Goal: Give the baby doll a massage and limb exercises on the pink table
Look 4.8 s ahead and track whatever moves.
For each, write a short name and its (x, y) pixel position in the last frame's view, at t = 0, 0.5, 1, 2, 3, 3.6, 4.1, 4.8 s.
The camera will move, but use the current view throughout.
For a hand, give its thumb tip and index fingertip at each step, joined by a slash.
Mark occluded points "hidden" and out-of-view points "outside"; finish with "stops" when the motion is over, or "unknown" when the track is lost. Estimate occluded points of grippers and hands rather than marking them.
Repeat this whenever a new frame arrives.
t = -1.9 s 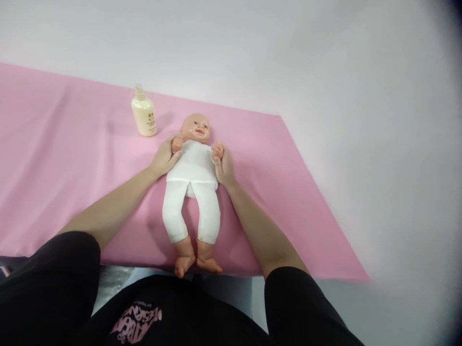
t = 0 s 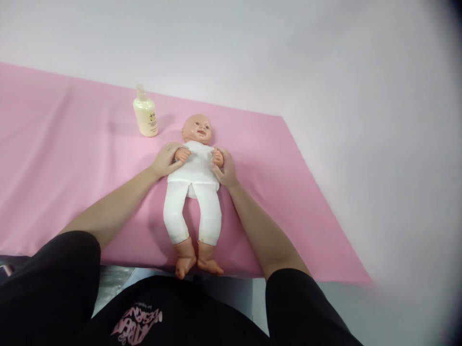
left hand: (185, 161)/(187, 150) (177, 145)/(170, 130) (175, 143)/(173, 137) (175, 144)/(169, 128) (184, 153)/(179, 137) (173, 146)/(171, 139) (175, 147)/(167, 130) (184, 155)/(180, 141)
right hand: (210, 164)/(212, 146) (221, 152)/(226, 134) unknown

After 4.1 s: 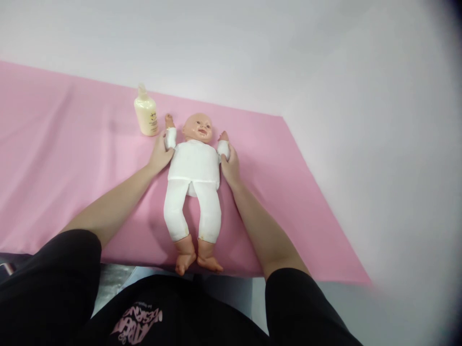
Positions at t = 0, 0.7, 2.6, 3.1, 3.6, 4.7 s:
left hand: (176, 147)/(167, 130) (185, 155)/(181, 141) (172, 142)/(170, 143) (175, 146)/(171, 137) (175, 149)/(169, 133) (184, 151)/(180, 137)

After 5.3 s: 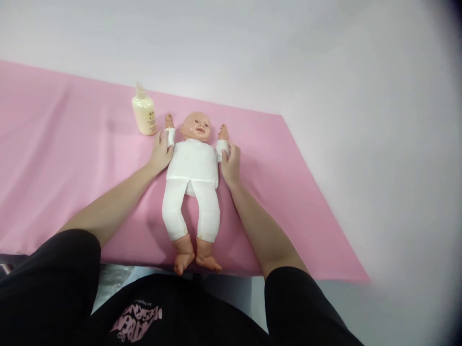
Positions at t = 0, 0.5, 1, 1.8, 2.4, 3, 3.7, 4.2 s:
left hand: (176, 145)/(168, 130) (173, 146)/(170, 138) (179, 146)/(166, 127) (182, 146)/(179, 135) (176, 142)/(171, 131) (179, 145)/(172, 130) (178, 143)/(169, 125) (178, 145)/(164, 125)
right hand: (223, 149)/(225, 142) (220, 151)/(223, 145) (217, 153)/(232, 137) (218, 151)/(222, 135) (219, 151)/(223, 140) (216, 153)/(235, 136) (221, 149)/(232, 132) (216, 153)/(234, 137)

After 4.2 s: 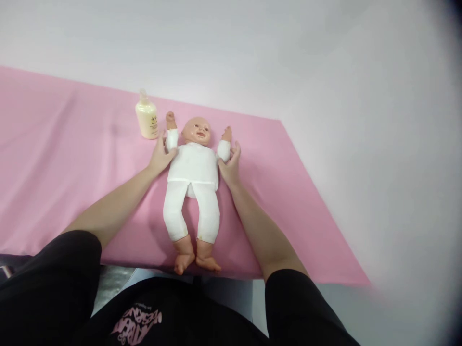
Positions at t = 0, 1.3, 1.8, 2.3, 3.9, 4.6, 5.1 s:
left hand: (179, 149)/(166, 129) (135, 136)/(135, 137) unknown

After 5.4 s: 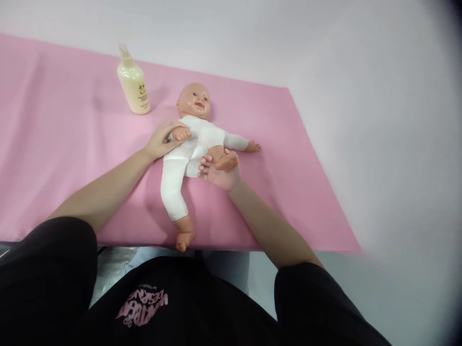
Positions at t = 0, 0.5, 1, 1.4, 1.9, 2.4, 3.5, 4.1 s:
left hand: (186, 145)/(185, 130) (138, 109)/(155, 104) (180, 126)/(180, 118) (188, 147)/(188, 132) stops
right hand: (222, 145)/(214, 157) (225, 212)/(207, 217) (226, 153)/(217, 173) (225, 141)/(219, 162) (223, 141)/(218, 161) (223, 142)/(216, 161) (221, 141)/(215, 161) (220, 139)/(213, 160)

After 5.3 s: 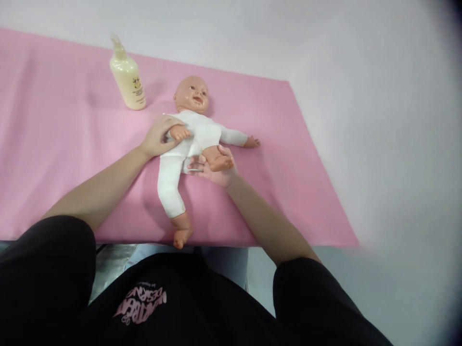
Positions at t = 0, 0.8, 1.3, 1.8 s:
left hand: (184, 142)/(185, 127) (135, 108)/(161, 106) (131, 102)/(146, 99) (177, 135)/(177, 123)
right hand: (213, 137)/(204, 156) (225, 174)/(201, 187) (220, 217)/(200, 214) (234, 166)/(213, 178)

